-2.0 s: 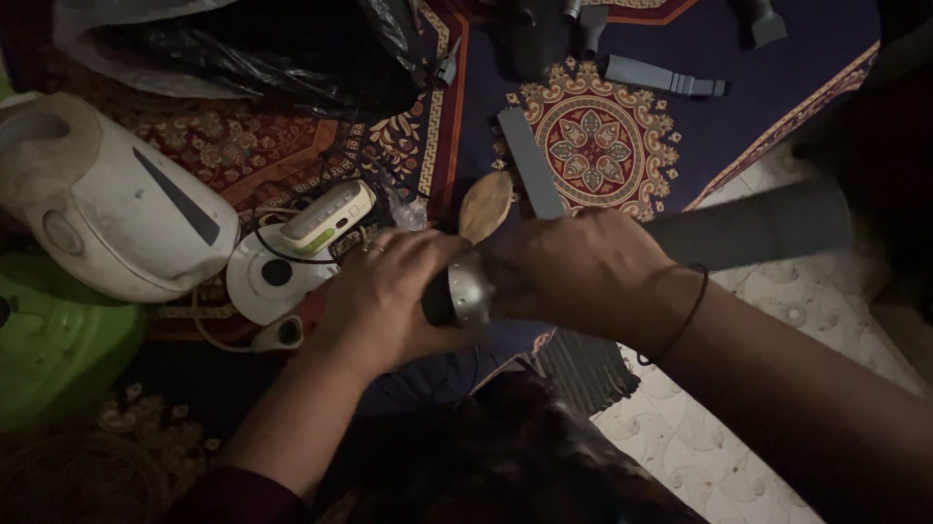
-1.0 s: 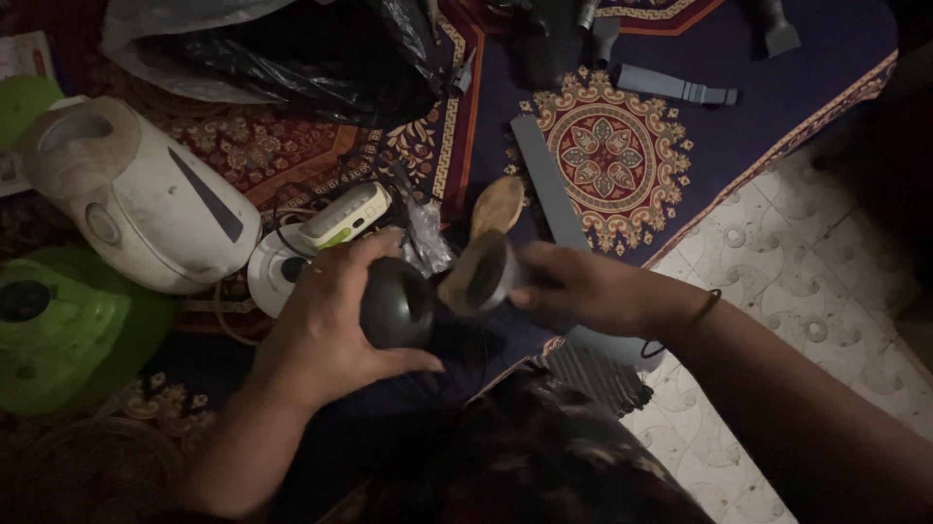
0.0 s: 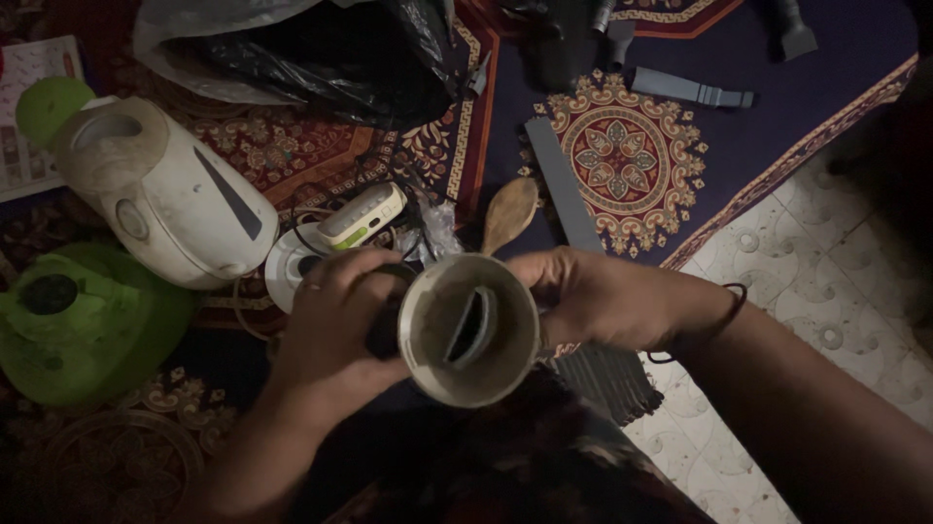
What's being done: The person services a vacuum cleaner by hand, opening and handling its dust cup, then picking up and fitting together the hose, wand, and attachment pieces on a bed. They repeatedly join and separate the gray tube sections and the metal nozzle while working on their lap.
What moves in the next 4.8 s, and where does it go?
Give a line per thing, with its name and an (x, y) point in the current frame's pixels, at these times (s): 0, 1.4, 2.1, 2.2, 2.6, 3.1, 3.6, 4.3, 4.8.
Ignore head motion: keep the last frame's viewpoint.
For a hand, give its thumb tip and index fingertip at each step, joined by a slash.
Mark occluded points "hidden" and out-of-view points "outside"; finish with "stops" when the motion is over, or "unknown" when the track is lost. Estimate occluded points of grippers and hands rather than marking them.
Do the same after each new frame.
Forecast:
red and black handheld vacuum body: (383, 320) (410, 298) (441, 289) (432, 286) (436, 284) (454, 283) (451, 275) (359, 304) (405, 280)
silver dome-shaped nozzle cup: (469, 330) (434, 279) (466, 268) (460, 267) (467, 261) (487, 261) (507, 258) (483, 284) (433, 259)
long gray extension tube: hidden (668, 168) (691, 162) (676, 190) (692, 180) (676, 159) (598, 234) (715, 209) (612, 280)
left hand: (442, 355)/(401, 280) (474, 325)/(418, 227) (485, 312)/(444, 222) (478, 312)/(438, 213) (482, 316)/(436, 201) (490, 324)/(452, 213) (492, 317)/(446, 199) (505, 320)/(482, 239) (479, 284)/(419, 225)
right hand: (521, 349)/(485, 334) (453, 272)/(475, 247) (476, 258)/(493, 239) (475, 258)/(482, 238) (477, 257)/(494, 245) (511, 256)/(502, 243) (528, 250)/(514, 237) (492, 287)/(539, 281) (499, 248)/(508, 210)

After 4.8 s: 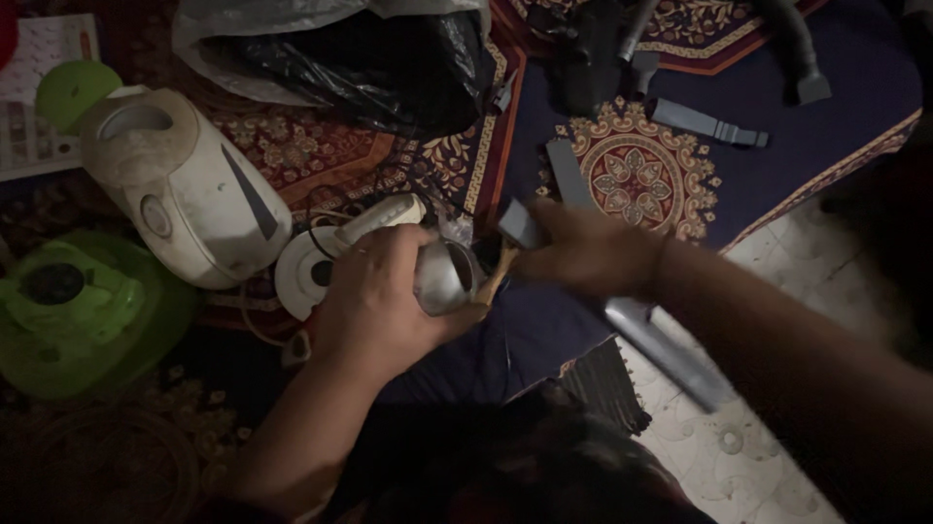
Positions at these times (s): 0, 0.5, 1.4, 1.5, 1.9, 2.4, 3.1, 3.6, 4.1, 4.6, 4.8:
red and black handheld vacuum body: (415, 295) (335, 343) (324, 345) (338, 328) (363, 320) (386, 311) (373, 339) (317, 335) (308, 358) (314, 343) (318, 344)
silver dome-shaped nozzle cup: (445, 277) (367, 324) (360, 317) (376, 298) (460, 268) (469, 294) (398, 308) (354, 305) (338, 324) (350, 310) (353, 312)
long gray extension tube: (620, 309) (514, 339) (495, 358) (503, 357) (560, 356) (593, 370) (517, 354) (478, 348) (459, 354) (448, 338) (449, 352)
left hand: (490, 304)/(434, 241) (408, 362)/(361, 267) (404, 379)/(343, 256) (405, 372)/(332, 252) (407, 353)/(344, 259) (440, 352)/(376, 259) (442, 362)/(376, 250) (395, 353)/(341, 247) (382, 364)/(320, 268) (396, 360)/(333, 254) (404, 361)/(338, 258)
right hand: (511, 270)/(519, 230) (421, 346)/(402, 283) (390, 344)/(400, 281) (414, 315)/(411, 280) (490, 245)/(444, 282) (495, 266)/(457, 301) (416, 309)/(419, 264) (387, 309)/(381, 252) (368, 329)/(349, 275) (377, 304)/(369, 264) (379, 303)/(369, 260)

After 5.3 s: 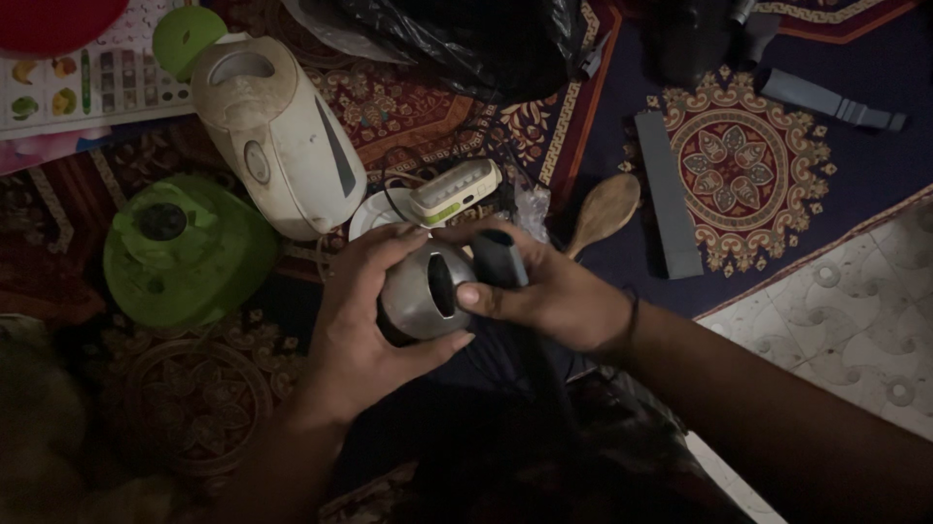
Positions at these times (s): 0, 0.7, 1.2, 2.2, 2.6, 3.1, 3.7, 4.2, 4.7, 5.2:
red and black handheld vacuum body: (394, 326) (367, 334) (389, 319) (381, 301) (366, 326) (359, 327) (410, 316) (467, 282) (490, 298) (486, 294)
silver dome-shaped nozzle cup: (427, 290) (397, 296) (387, 276) (323, 240) (384, 287) (388, 287) (432, 277) (487, 263) (513, 286) (509, 282)
long gray extension tube: (534, 342) (530, 336) (529, 337) (461, 281) (458, 280) (461, 285) (485, 282) (567, 246) (788, 272) (791, 279)
left hand: (464, 338)/(419, 233) (432, 338)/(385, 240) (386, 307)/(370, 230) (286, 256)/(336, 213) (405, 326)/(371, 244) (419, 325)/(371, 238) (474, 301)/(412, 236) (519, 295)/(489, 212) (535, 323)/(520, 228) (541, 316)/(518, 232)
right hand: (461, 293)/(438, 245) (433, 297)/(415, 258) (436, 325)/(422, 240) (417, 333)/(408, 243) (422, 333)/(415, 250) (431, 343)/(406, 252) (460, 323)/(447, 233) (544, 277)/(565, 207) (560, 302)/(538, 264) (549, 301)/(554, 253)

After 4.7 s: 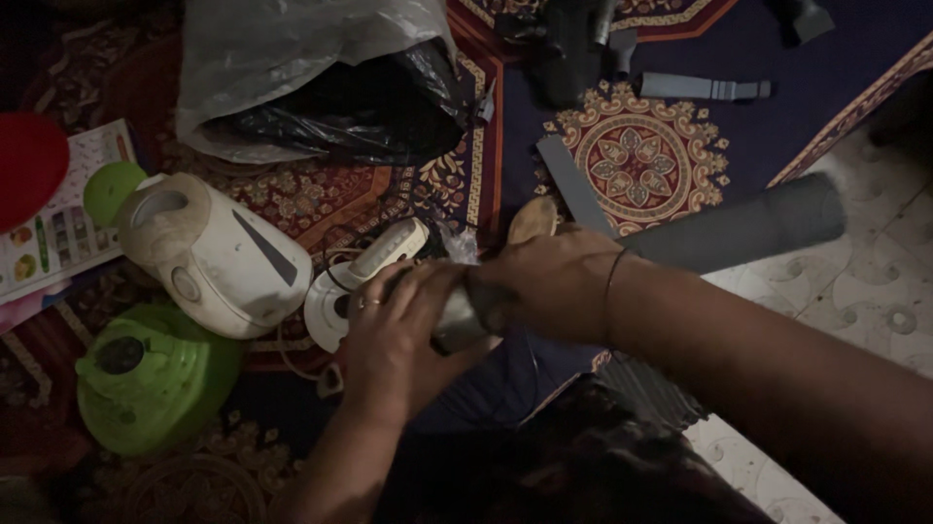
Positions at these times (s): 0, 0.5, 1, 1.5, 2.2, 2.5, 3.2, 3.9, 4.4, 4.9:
red and black handheld vacuum body: (437, 332) (436, 331) (396, 333) (389, 328) (462, 308) (451, 259) (366, 318) (423, 300) (431, 337) (431, 337)
silver dome-shaped nozzle cup: (461, 316) (456, 314) (467, 302) (472, 292) (487, 287) (480, 267) (469, 239) (534, 208) (570, 186) (582, 213)
long gray extension tube: (678, 245) (685, 250) (660, 200) (677, 207) (686, 182) (518, 198) (470, 175) (510, 145) (571, 111) (547, 126)
gray ribbed crevice attachment: (704, 87) (704, 87) (704, 87) (704, 87) (704, 87) (704, 87) (704, 87) (704, 87) (704, 87) (731, 82)
left hand: (490, 344)/(452, 264) (492, 336)/(453, 268) (496, 332)/(463, 257) (495, 317)/(468, 252) (489, 327)/(468, 245) (469, 277)/(453, 217) (460, 250)/(450, 204) (536, 220)/(519, 166) (565, 183)/(559, 165) (569, 213)/(566, 193)
right hand: (499, 319)/(477, 291) (492, 321)/(490, 278) (495, 294)/(484, 262) (492, 282)/(495, 257) (494, 264)/(487, 256) (502, 231)/(486, 211) (453, 272)/(436, 233) (542, 172)/(519, 180) (586, 149)/(586, 134) (660, 134)/(671, 71)

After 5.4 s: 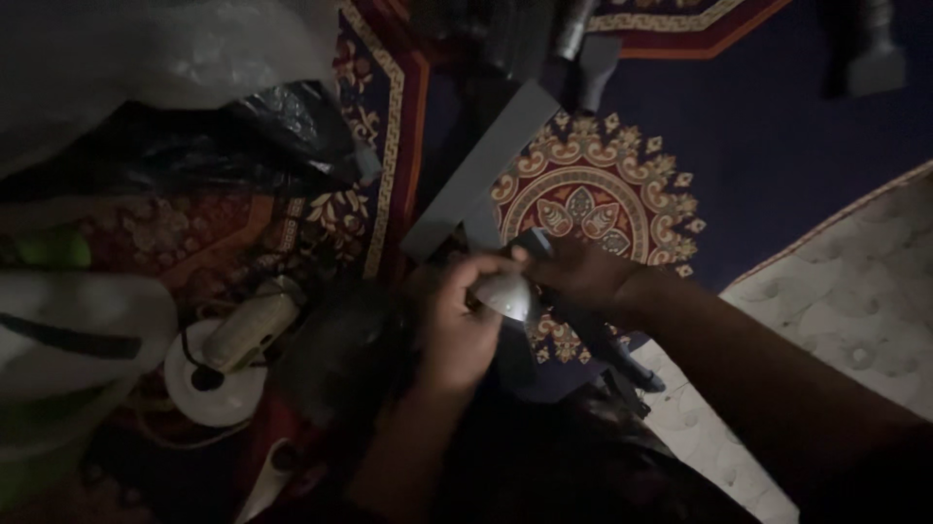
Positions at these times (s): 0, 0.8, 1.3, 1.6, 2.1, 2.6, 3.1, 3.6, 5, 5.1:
silver dome-shaped nozzle cup: (503, 295) (350, 429) (310, 470) (333, 444) (355, 419) (434, 380) (532, 296) (573, 168) (299, 474) (302, 452)
gray ribbed crevice attachment: (590, 320) (537, 418) (515, 429) (520, 440) (556, 383) (587, 358) (661, 233) stops
small gray adapter piece: (595, 70) (595, 70) (595, 70) (595, 70) (595, 70) (595, 70) (595, 70) (586, 78) (367, 470) (381, 446)
left hand: (516, 287)/(515, 265) (344, 367)/(382, 352) (310, 413)/(364, 418) (331, 389)/(377, 394) (344, 366)/(389, 367) (446, 346)/(450, 313) (549, 266)/(545, 238) (612, 147)/(589, 114) (323, 414)/(370, 424) (317, 401)/(362, 405)
right hand: (517, 255)/(533, 288) (414, 457)/(414, 411) outside/(340, 438) outside/(314, 469) (404, 505)/(368, 424) (521, 379)/(515, 334) (651, 263)/(599, 197) (675, 347)/(642, 292) outside/(366, 436) (385, 522)/(367, 439)

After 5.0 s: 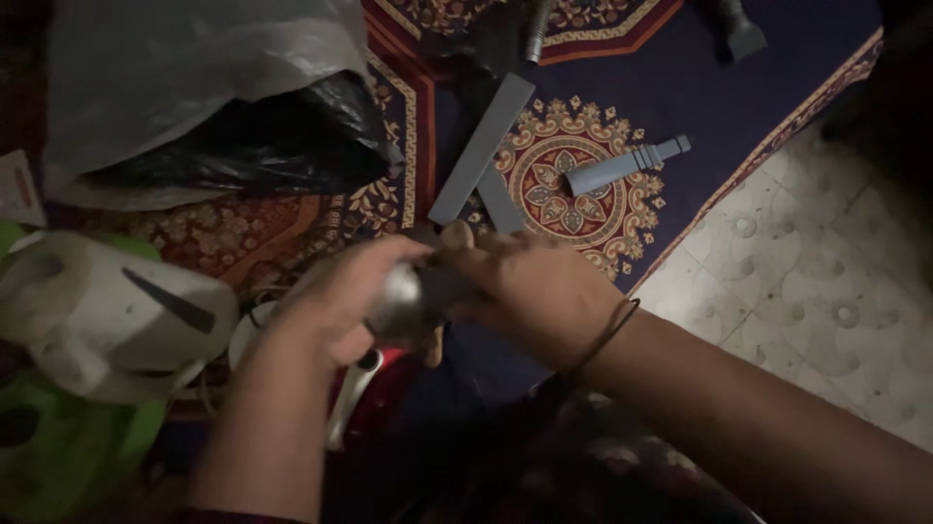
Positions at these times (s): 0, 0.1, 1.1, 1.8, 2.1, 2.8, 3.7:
silver dome-shaped nozzle cup: (398, 301) (399, 283) (544, 299) (565, 292) (544, 287) (346, 326) (351, 297)
long gray extension tube: (501, 207) (501, 207) (501, 207) (513, 233) (535, 194) (554, 253) (540, 274)
small gray adapter piece: (449, 287) (458, 261) (591, 265) (519, 175) (519, 175) (519, 175) hidden
left hand: (415, 239)/(444, 262) (410, 227)/(439, 243) (536, 254)/(558, 263) (596, 300)/(576, 277) (560, 283)/(560, 268) (368, 266)/(420, 302) (328, 244)/(368, 215)
right hand: (464, 316)/(449, 245) (473, 298)/(452, 236) (602, 273)/(580, 254) (567, 236)/(563, 196) (534, 248)/(519, 222) (499, 273)/(463, 244) (511, 239)/(516, 236)

